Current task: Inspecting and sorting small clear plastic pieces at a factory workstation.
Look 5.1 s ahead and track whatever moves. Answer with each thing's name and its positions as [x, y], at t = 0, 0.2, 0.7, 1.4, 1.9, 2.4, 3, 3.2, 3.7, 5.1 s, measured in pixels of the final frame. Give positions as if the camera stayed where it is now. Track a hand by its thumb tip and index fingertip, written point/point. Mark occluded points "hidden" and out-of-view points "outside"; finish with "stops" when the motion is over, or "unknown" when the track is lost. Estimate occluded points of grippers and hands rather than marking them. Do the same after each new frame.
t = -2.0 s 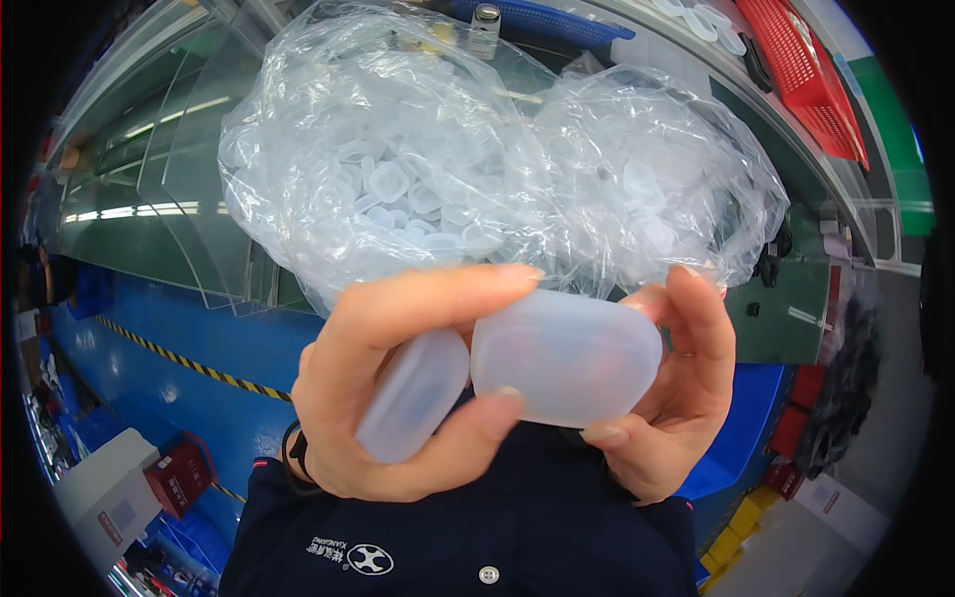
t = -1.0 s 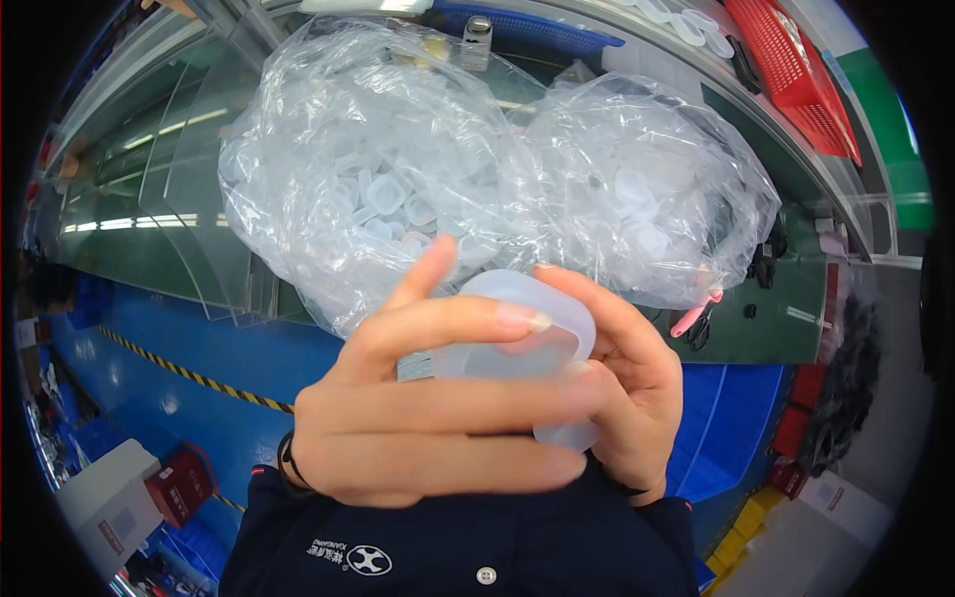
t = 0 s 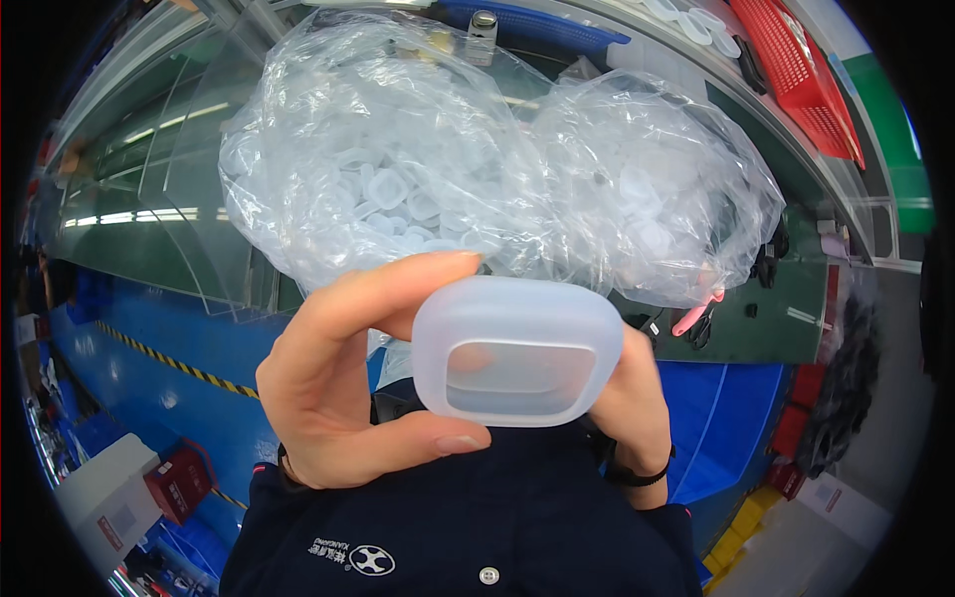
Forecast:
translucent plastic case: [580, 438] [576, 437] [589, 453] [609, 416] [628, 407] hidden hidden hidden hidden hidden
translucent plastic case: [518, 352] [522, 360] [543, 374] [511, 384] [554, 335] hidden hidden hidden hidden hidden
left hand: [472, 455]/[417, 266] [483, 471]/[423, 273] [426, 441]/[391, 297] [456, 427]/[492, 305] [407, 254]/[409, 182] [407, 231]/[411, 210] [426, 188]/[407, 136] [432, 195]/[410, 139] [416, 215]/[422, 206] [433, 339]/[433, 221]
right hand: [548, 352]/[545, 298] [548, 388]/[545, 297] [583, 432]/[602, 282] [554, 423]/[608, 275] [566, 394]/[655, 267] [642, 247]/[662, 208] [616, 244]/[616, 216] [595, 270]/[594, 237] [554, 291]/[549, 259] [531, 329]/[544, 302]

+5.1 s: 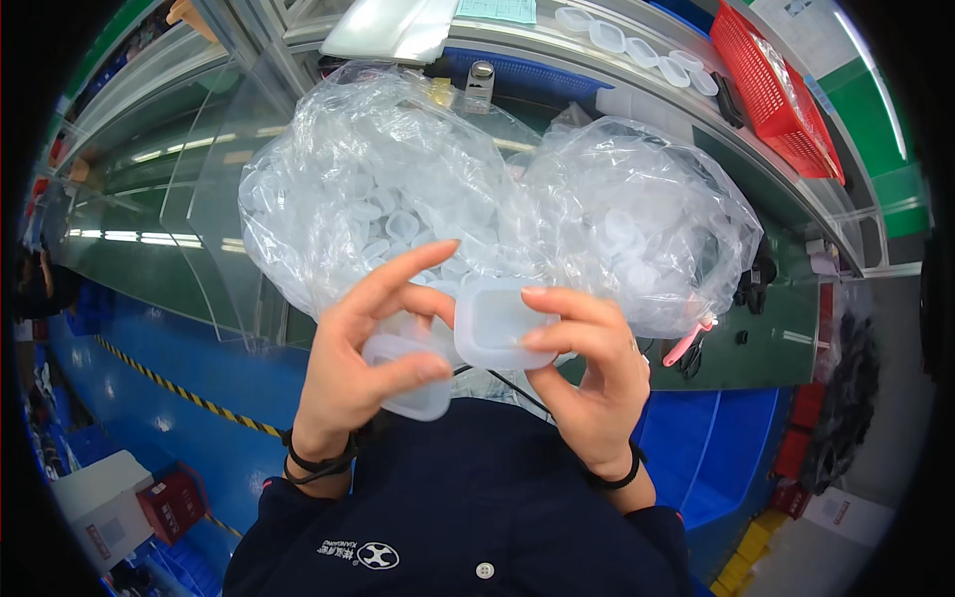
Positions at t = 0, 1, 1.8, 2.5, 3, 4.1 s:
translucent plastic case: [504, 322] [549, 374] [568, 415] [560, 377] hidden hidden
translucent plastic case: hidden [445, 291] [476, 325] [506, 301] [485, 318] [543, 350]
translucent plastic case: hidden hidden hidden hidden [416, 319] [411, 358]
translucent plastic case: [409, 378] [410, 405] [446, 404] [484, 402] [435, 387] [446, 413]
left hand: [450, 359]/[450, 261] [478, 403]/[491, 343] [500, 416]/[499, 369] [531, 366]/[520, 335] [460, 360]/[460, 324] [489, 406]/[487, 293]
right hand: [531, 354]/[542, 328] [580, 412]/[583, 288] [565, 450]/[720, 276] [577, 405]/[633, 290] [637, 252]/[660, 214] [551, 425]/[597, 301]

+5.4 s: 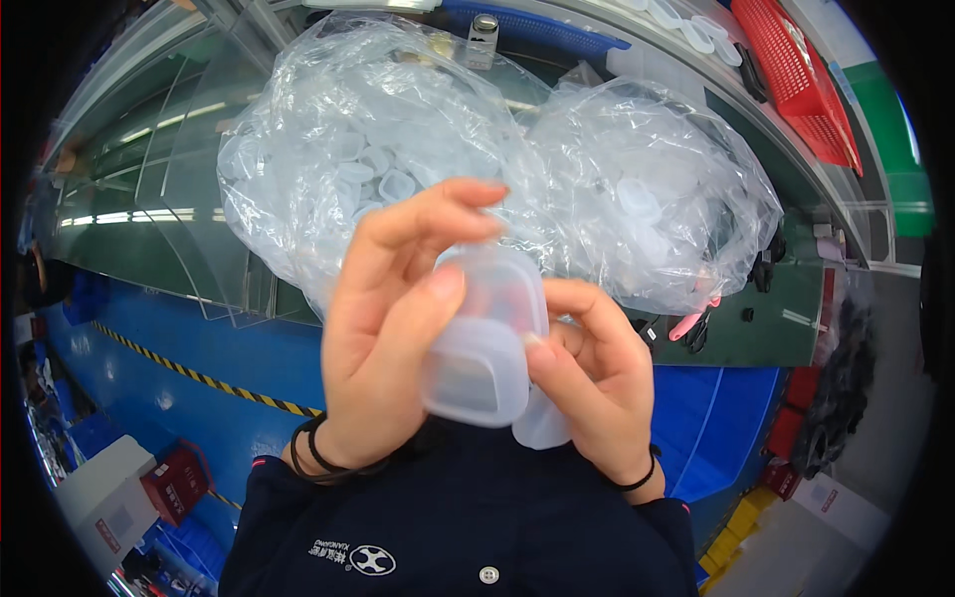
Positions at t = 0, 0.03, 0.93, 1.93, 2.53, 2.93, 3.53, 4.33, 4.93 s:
translucent plastic case: [542, 422] [536, 420] [611, 427] [584, 461] [590, 440] [568, 453] [587, 469] [582, 447] [594, 472]
translucent plastic case: [500, 291] [502, 281] [528, 348] [556, 388] [547, 377] [536, 383] [558, 401] [531, 410] [552, 445]
translucent plastic case: [475, 370] [482, 364] [404, 387] [413, 411] [437, 392] [445, 434] [422, 442] [419, 341] [560, 368]
left hand: [454, 302]/[481, 250] [447, 262]/[479, 212] [497, 424]/[474, 237] [513, 493]/[486, 268] [451, 411]/[451, 262] [514, 355]/[521, 338] [475, 376]/[484, 313] [351, 192]/[451, 180] [507, 451]/[505, 278]
right hand: [504, 365]/[504, 309] [507, 353]/[512, 305] [570, 421]/[634, 307] [605, 433]/[607, 269] [566, 440]/[628, 271] [573, 417]/[603, 273] [602, 439]/[615, 320] [536, 389]/[528, 353] [561, 423]/[555, 367]

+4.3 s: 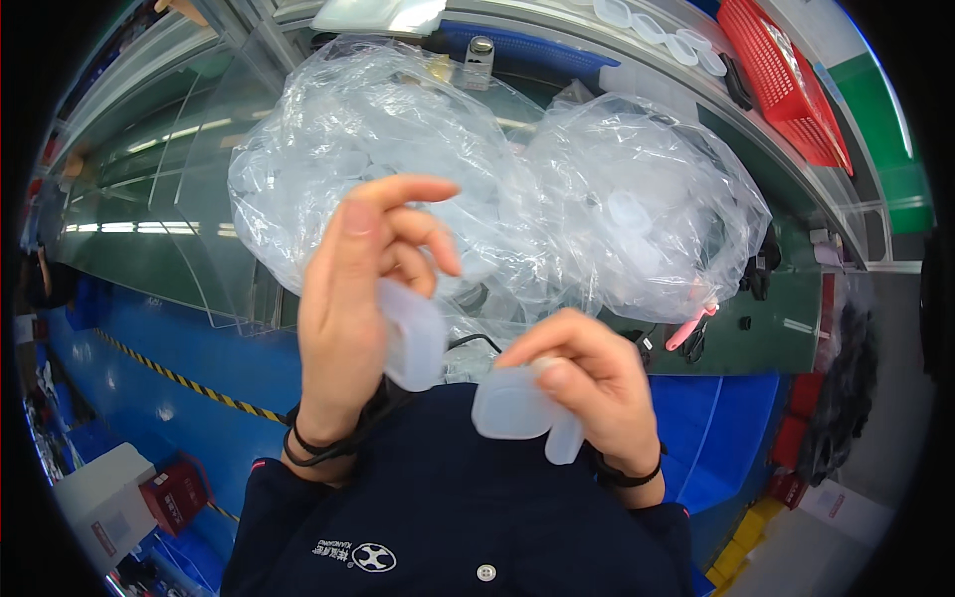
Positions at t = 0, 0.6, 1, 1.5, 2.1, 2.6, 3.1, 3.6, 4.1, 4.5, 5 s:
translucent plastic case: [566, 437] [575, 458] [574, 453] [575, 454] hidden hidden hidden hidden hidden hidden hidden
translucent plastic case: [516, 403] [534, 432] [527, 443] [543, 432] hidden hidden hidden hidden hidden hidden hidden
translucent plastic case: [410, 336] [537, 358] [492, 377] [524, 367] [561, 296] hidden hidden hidden hidden hidden hidden
translucent plastic case: hidden hidden hidden hidden hidden hidden hidden hidden [373, 210] [368, 209] [407, 276]
left hand: [350, 204]/[438, 194] [490, 436]/[483, 276] [451, 382]/[466, 399] [459, 487]/[427, 247] [401, 241]/[422, 232] [410, 218]/[413, 192] [422, 216]/[411, 162] [404, 210]/[416, 177] [378, 206]/[374, 184] [382, 221]/[377, 200] [433, 336]/[418, 309]
right hand: [520, 382]/[512, 350] [542, 412]/[535, 360] [540, 407]/[513, 345] [552, 422]/[543, 345] [571, 340]/[581, 308] [642, 206]/[662, 173] [606, 265]/[615, 228] [559, 287]/[563, 250] [536, 293]/[530, 258] [453, 285]/[446, 243] [499, 261]/[449, 234]

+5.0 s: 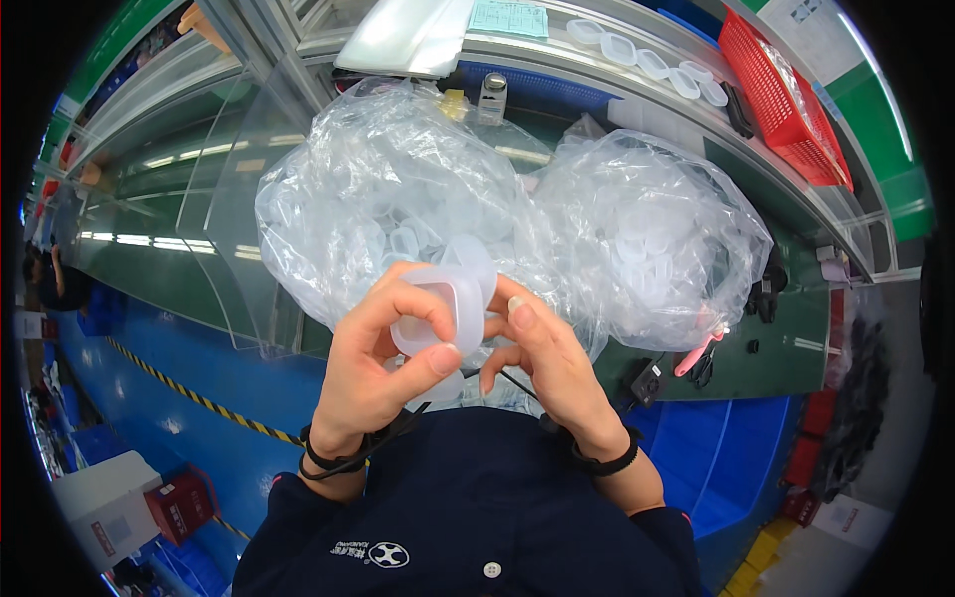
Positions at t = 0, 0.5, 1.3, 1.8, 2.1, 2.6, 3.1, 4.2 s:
translucent plastic case: [470, 269] [531, 303] [542, 366] [532, 386] [551, 379] [593, 413] [574, 435] [582, 446]
translucent plastic case: [440, 309] [380, 298] [440, 309] [389, 315] [424, 313] [493, 354] [537, 368] [550, 409]
translucent plastic case: hidden [421, 334] [437, 359] [419, 374] [443, 380] [449, 369] [456, 358] [446, 361]
translucent plastic case: hidden [413, 380] [430, 395] [433, 398] [433, 405] [424, 394] [435, 397] [439, 405]
left hand: [462, 361]/[450, 338] [375, 314]/[380, 295] [509, 435]/[483, 334] [478, 394]/[466, 345] [490, 419]/[472, 341] [498, 412]/[442, 285] [496, 433]/[469, 296] [425, 371]/[430, 301]
right hand: [521, 297]/[474, 271] [525, 350]/[557, 262] [605, 429]/[613, 289] [583, 417]/[561, 302] [600, 413]/[617, 291] [579, 391]/[592, 334] [558, 406]/[565, 337] [557, 425]/[568, 353]

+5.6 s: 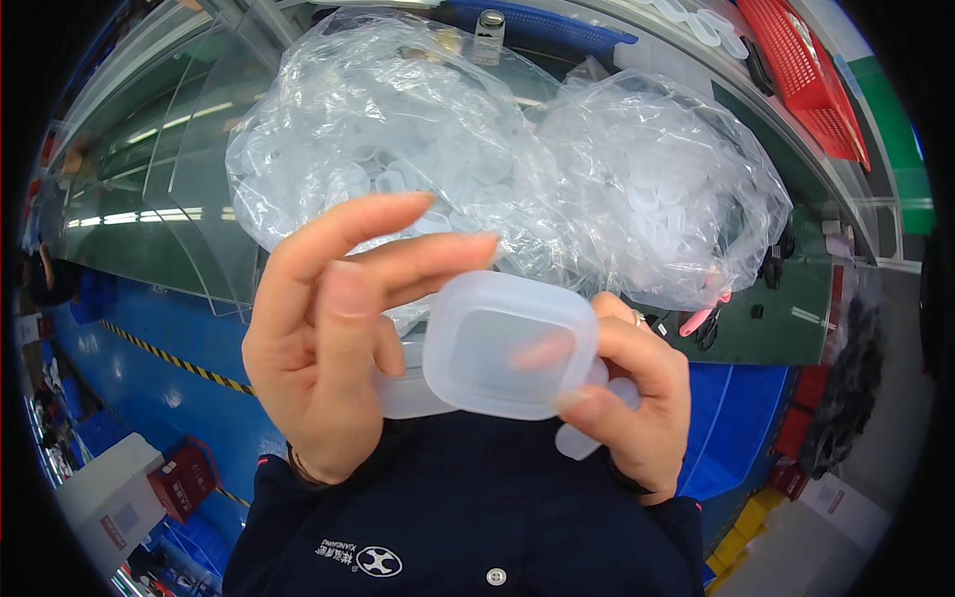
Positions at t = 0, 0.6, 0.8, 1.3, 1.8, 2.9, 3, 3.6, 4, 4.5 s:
translucent plastic case: [579, 439] [598, 447] [585, 447] [582, 409] [603, 451] [585, 447] [589, 446] [611, 429] [588, 458] [566, 456]
translucent plastic case: [618, 394] [640, 398] [629, 400] [634, 379] hidden [628, 393] [630, 390] hidden hidden hidden
translucent plastic case: [510, 345] [537, 370] [513, 370] [515, 335] [539, 384] [526, 376] [529, 376] [549, 351] [514, 391] [490, 384]
translucent plastic case: [409, 385] [397, 401] [409, 408] hidden hidden hidden hidden [221, 406] [315, 430] hidden
left hand: [355, 277]/[377, 188] [472, 442]/[454, 272] [504, 461]/[495, 288] [517, 356]/[518, 283] [377, 363]/[391, 337] [514, 402]/[516, 353] [514, 407]/[517, 354] [189, 352]/[201, 345] [319, 420]/[273, 297] [513, 407]/[504, 340]
right hand: [534, 415]/[536, 348] [568, 425]/[564, 360] [549, 422]/[555, 358] [560, 352]/[571, 316] [581, 415]/[590, 359] [566, 405]/[577, 355] [567, 405]/[578, 356] [606, 367]/[587, 325] [574, 404]/[554, 357] [536, 405]/[547, 361]

